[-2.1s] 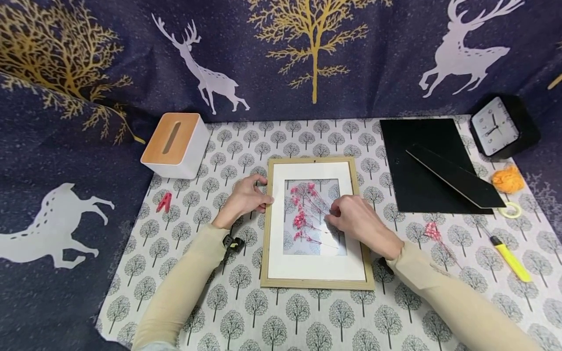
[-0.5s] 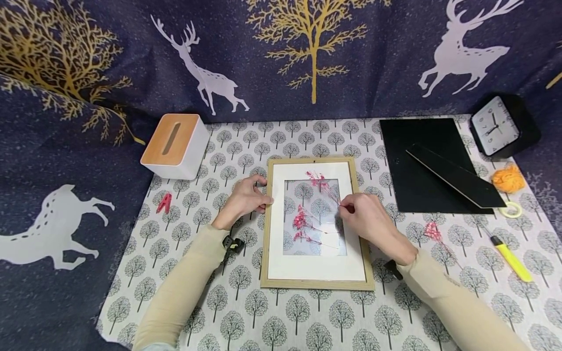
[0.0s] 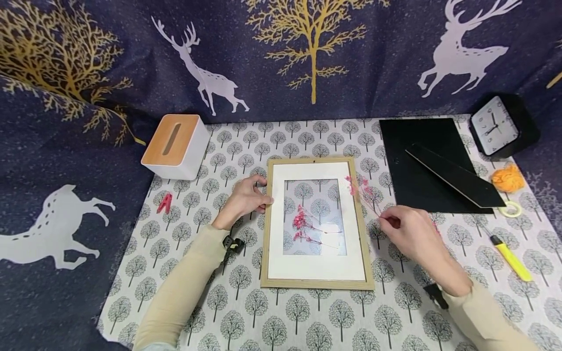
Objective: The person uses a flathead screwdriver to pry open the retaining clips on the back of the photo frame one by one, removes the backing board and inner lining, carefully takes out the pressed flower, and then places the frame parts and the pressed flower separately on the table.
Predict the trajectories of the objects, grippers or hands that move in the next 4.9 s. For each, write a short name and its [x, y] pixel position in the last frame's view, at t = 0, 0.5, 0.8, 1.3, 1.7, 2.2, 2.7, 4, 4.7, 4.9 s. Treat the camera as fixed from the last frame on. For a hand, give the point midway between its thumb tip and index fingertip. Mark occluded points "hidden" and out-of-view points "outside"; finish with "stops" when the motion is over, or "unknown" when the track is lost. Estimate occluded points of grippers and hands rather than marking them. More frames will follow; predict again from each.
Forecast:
large branching pink pressed flower sprig: [363, 192] [406, 220] [415, 233] [416, 239] [410, 236] stops
right hand: [380, 223] [423, 252] [435, 264] [442, 270] [441, 268] [412, 239] [350, 219] [320, 223] [316, 221] [314, 219]

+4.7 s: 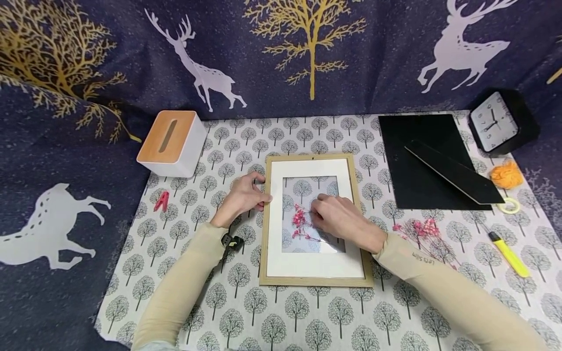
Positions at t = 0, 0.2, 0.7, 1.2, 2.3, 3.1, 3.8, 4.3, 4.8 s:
pink pressed flower sprig with dense head: [300, 219] [300, 219] [300, 219] [301, 219] [304, 217] [408, 218] [452, 227] stops
right hand: [315, 219] [313, 217] [314, 215] [314, 225] [321, 228] [422, 235] [468, 243] [452, 233] [340, 236]

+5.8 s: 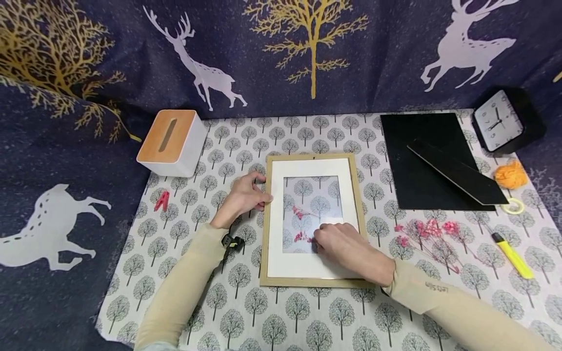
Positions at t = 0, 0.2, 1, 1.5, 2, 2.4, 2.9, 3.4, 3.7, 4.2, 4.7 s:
small pink pressed flower sprig with dark stem: [303, 237] [302, 237] [403, 245] stops
tiny pink pressed flower sprig: [300, 214] [300, 214] [300, 214] [300, 214] [300, 214] [300, 214] [300, 214] [297, 216] [298, 217] [336, 222] [415, 241]
right hand: [325, 247] [327, 247] [412, 260] [419, 271] [417, 264] [371, 229] [313, 220] [306, 223] [308, 223] [342, 227] [415, 247]

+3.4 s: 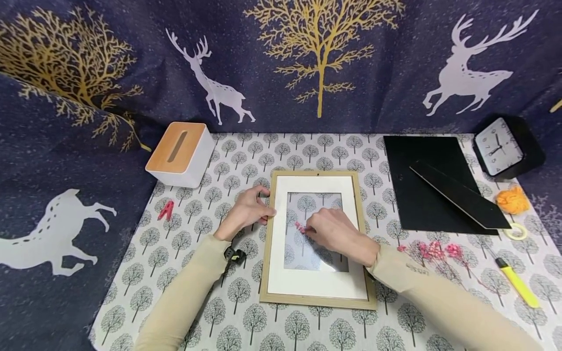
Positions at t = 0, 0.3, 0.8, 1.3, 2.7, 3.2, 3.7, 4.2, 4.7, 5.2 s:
tiny pink pressed flower sprig: [301, 228] [302, 229] [339, 236] [416, 257] [423, 268] stops
right hand: [309, 236] [311, 236] [345, 241] [417, 264] [415, 270] [367, 273] [350, 295] [346, 292] [350, 292] [351, 295]

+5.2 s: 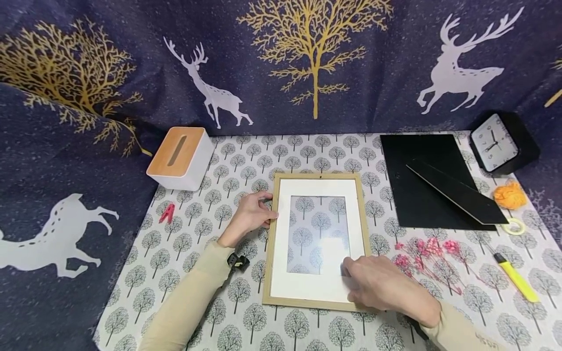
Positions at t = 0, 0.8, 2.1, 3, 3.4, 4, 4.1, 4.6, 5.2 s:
white rectangular mat board: [320, 235] [318, 236] [318, 236] [323, 239] [322, 240] [320, 196] [310, 185] [255, 172] [238, 175]
left hand: [274, 207] [273, 208] [273, 208] [273, 225] [271, 234] [269, 236] [269, 237] stops
right hand: [348, 292] [341, 295] [342, 296] [354, 287] [367, 287] [370, 257] [358, 244] [293, 209] [263, 208]

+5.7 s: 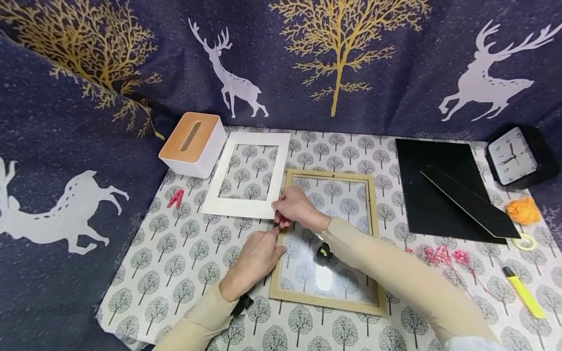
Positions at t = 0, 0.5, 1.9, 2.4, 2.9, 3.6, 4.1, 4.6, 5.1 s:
light wooden photo frame: [329, 239] [329, 239] [329, 239] [329, 239] [329, 239] [336, 247] [335, 247] stops
clear rectangular pane: [325, 241] [325, 241] [325, 241] [325, 241] [325, 241] [339, 247] stops
left hand: [281, 241] [281, 243] [282, 238] [280, 244] [280, 245] [285, 275] stops
right hand: [272, 211] [275, 215] [335, 249] [342, 298] [330, 311] [336, 326] [321, 322] [322, 310] [370, 298]

